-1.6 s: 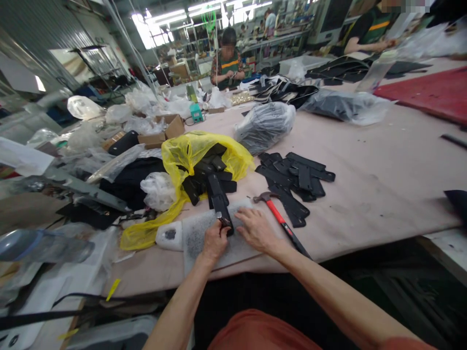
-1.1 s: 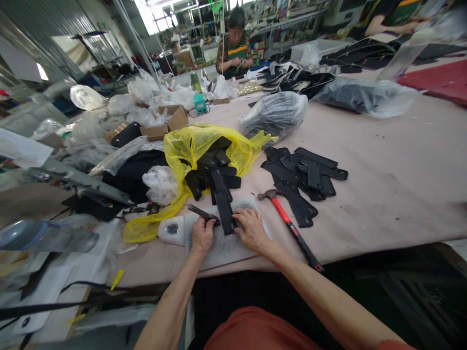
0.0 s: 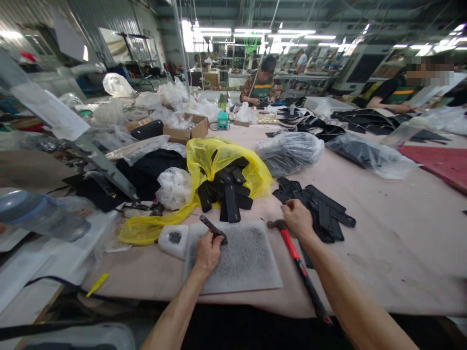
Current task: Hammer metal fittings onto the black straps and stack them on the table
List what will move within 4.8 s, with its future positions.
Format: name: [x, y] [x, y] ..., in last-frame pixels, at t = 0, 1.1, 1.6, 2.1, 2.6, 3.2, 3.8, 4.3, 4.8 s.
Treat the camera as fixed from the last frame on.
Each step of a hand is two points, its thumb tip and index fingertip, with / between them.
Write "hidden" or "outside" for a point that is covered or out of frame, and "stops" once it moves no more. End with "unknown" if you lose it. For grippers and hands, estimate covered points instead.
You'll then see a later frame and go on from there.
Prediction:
red and black claw hammer: [298, 261] [298, 261] [298, 261] [298, 261] [298, 261] [309, 253] [322, 237] [315, 244] [305, 261]
metal punch tool: [213, 229] [214, 225] [230, 223] [231, 224] [237, 223] [241, 224] [242, 223] [241, 226] [238, 223]
black strap: [302, 238] [312, 247] stops
black strap: [232, 203] [241, 257] stops
left hand: [220, 237]/[222, 236] [224, 232]/[226, 230] [238, 230]/[240, 228] stops
right hand: [282, 207]/[284, 206] [245, 259]/[244, 243] [245, 260]/[244, 243] [245, 260]/[244, 244] [261, 255]/[261, 244] [301, 239]/[302, 245] [311, 229]/[315, 239] [302, 239]/[311, 249] [261, 271]/[260, 247]

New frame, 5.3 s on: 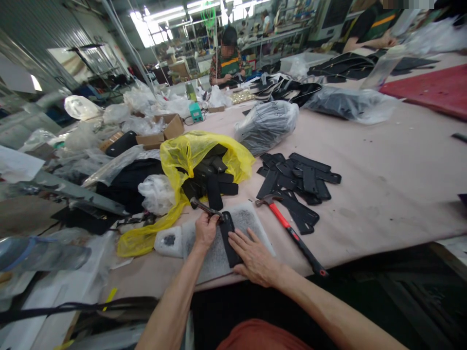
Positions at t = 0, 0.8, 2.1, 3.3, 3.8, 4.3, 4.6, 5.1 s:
red and black claw hammer: [289, 229] [289, 229] [286, 217] [288, 225] [277, 223] stops
metal punch tool: [207, 209] [208, 224] [223, 223] [223, 222] [217, 222] [201, 222] [195, 221] [195, 222]
black strap: [231, 239] [219, 213] [218, 211] [218, 211] [217, 204] [221, 212] [223, 214] [285, 206]
left hand: [217, 214]/[217, 213] [218, 228]/[221, 225] [222, 230]/[225, 227] [222, 230]/[225, 227] [221, 227]/[224, 223] [208, 227]/[210, 225] stops
right hand: [234, 270]/[227, 240] [232, 232]/[225, 219] [271, 211]/[275, 215] [274, 216]/[278, 225] [230, 234]/[224, 219] [225, 216]/[227, 203] [224, 199]/[225, 198] [285, 214]/[285, 201]

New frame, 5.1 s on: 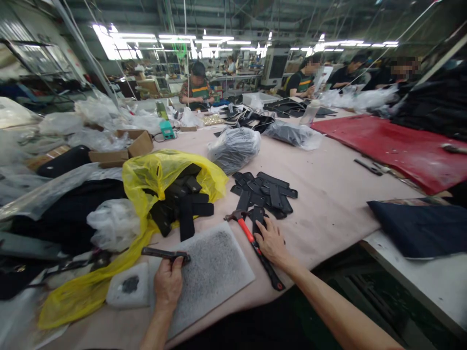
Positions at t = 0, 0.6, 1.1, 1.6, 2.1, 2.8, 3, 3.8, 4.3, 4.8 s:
metal punch tool: [166, 255] [170, 253] [170, 254] [169, 254] [168, 253] [171, 255] [172, 255] [170, 253] [170, 254] [190, 248]
black strap: [260, 224] [266, 212] stops
black strap: [186, 218] [186, 218] [186, 220] [191, 233] [191, 231] [192, 233] [191, 234] [206, 225] [218, 278] [214, 280]
left hand: [180, 257]/[181, 255] [179, 258]/[182, 256] [179, 258]/[182, 256] [179, 258]/[181, 257] [179, 258]/[181, 257] [180, 260]/[182, 256] [180, 261]/[183, 257] [180, 258]/[182, 257] [182, 257]/[184, 255] [202, 252]/[205, 247]
right hand: [260, 232]/[259, 219] [251, 208]/[250, 210] [191, 217]/[192, 219] [200, 222]/[191, 220] [190, 232]/[197, 223] [197, 228]/[198, 226] [196, 228]/[196, 227] [211, 223]/[208, 215] [219, 268]/[215, 258] [216, 271]/[214, 259]

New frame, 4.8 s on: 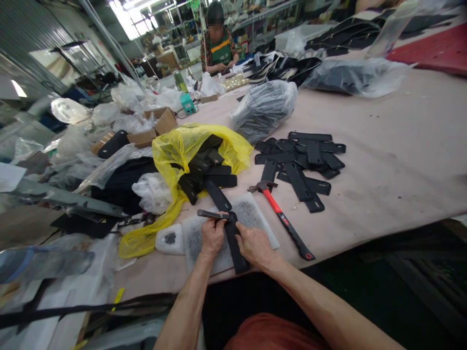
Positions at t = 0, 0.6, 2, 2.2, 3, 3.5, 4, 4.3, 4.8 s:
red and black claw hammer: [281, 216] [281, 216] [310, 184] [282, 219] [296, 214] [300, 218] stops
metal punch tool: [213, 215] [217, 214] [229, 211] [229, 212] [230, 212] [226, 211] [210, 208] [202, 213] [218, 217]
black strap: [236, 243] [236, 244] [238, 244] [238, 244] [238, 244] [238, 244] [236, 240] [231, 223] [233, 225]
left hand: [223, 218]/[226, 215] [226, 216]/[229, 213] [229, 218]/[231, 217] [229, 218]/[231, 217] [230, 218]/[231, 216] [229, 218]/[232, 216] [218, 213]/[219, 212] [213, 216]/[215, 214] [224, 222]/[228, 217]
right hand: [238, 236]/[236, 225] [238, 235]/[236, 224] [291, 195]/[293, 202] [277, 216]/[292, 222] [283, 216]/[295, 222] [262, 236]/[257, 215] [240, 269]/[233, 237] [231, 245]/[227, 219] [228, 206]/[225, 201]

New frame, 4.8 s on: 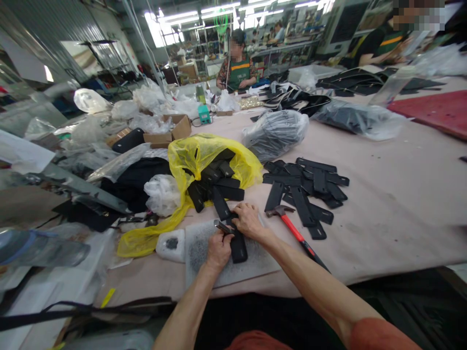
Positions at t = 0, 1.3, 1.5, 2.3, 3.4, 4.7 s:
metal punch tool: [224, 227] [222, 224] [222, 224] [219, 221] [224, 228] [236, 229]
black strap: [236, 238] [236, 235] [236, 235] [233, 221] stops
right hand: [235, 218]/[232, 213] [282, 238]/[282, 240] [336, 310]/[347, 320] [236, 242]/[236, 224] [244, 239]/[239, 225] [281, 233]/[292, 241]

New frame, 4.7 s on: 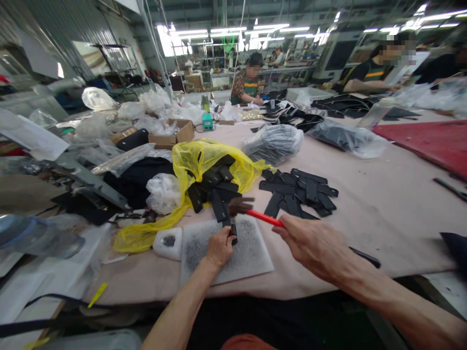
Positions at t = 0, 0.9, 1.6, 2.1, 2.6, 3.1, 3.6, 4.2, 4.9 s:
red and black claw hammer: [296, 228] [299, 237] [296, 254] stops
metal punch tool: [233, 227] [231, 225] [226, 222] [215, 220] [211, 219] [215, 219] [214, 219] [204, 217] [215, 213]
black strap: [229, 220] [229, 220] [230, 217] [229, 220] [228, 221] [295, 193] [312, 188] stops
black strap: [218, 205] [218, 205] [218, 205] [218, 205] [218, 205] [218, 205] [220, 203] [228, 243] [228, 245]
left hand: [231, 234]/[233, 233] [231, 233]/[233, 227] [229, 229]/[230, 226] [223, 227]/[225, 224] [221, 226]/[222, 223] [222, 227]/[222, 224] [221, 226]/[221, 225] [216, 222]/[216, 221] [223, 220]/[226, 218]
right hand: [277, 226]/[286, 234] [289, 235]/[294, 244] [237, 238]/[233, 230] [237, 239]/[233, 233] [229, 212]/[231, 205] [282, 189]/[285, 183] [226, 206]/[225, 197] [236, 252]/[233, 230] [235, 254]/[234, 232]

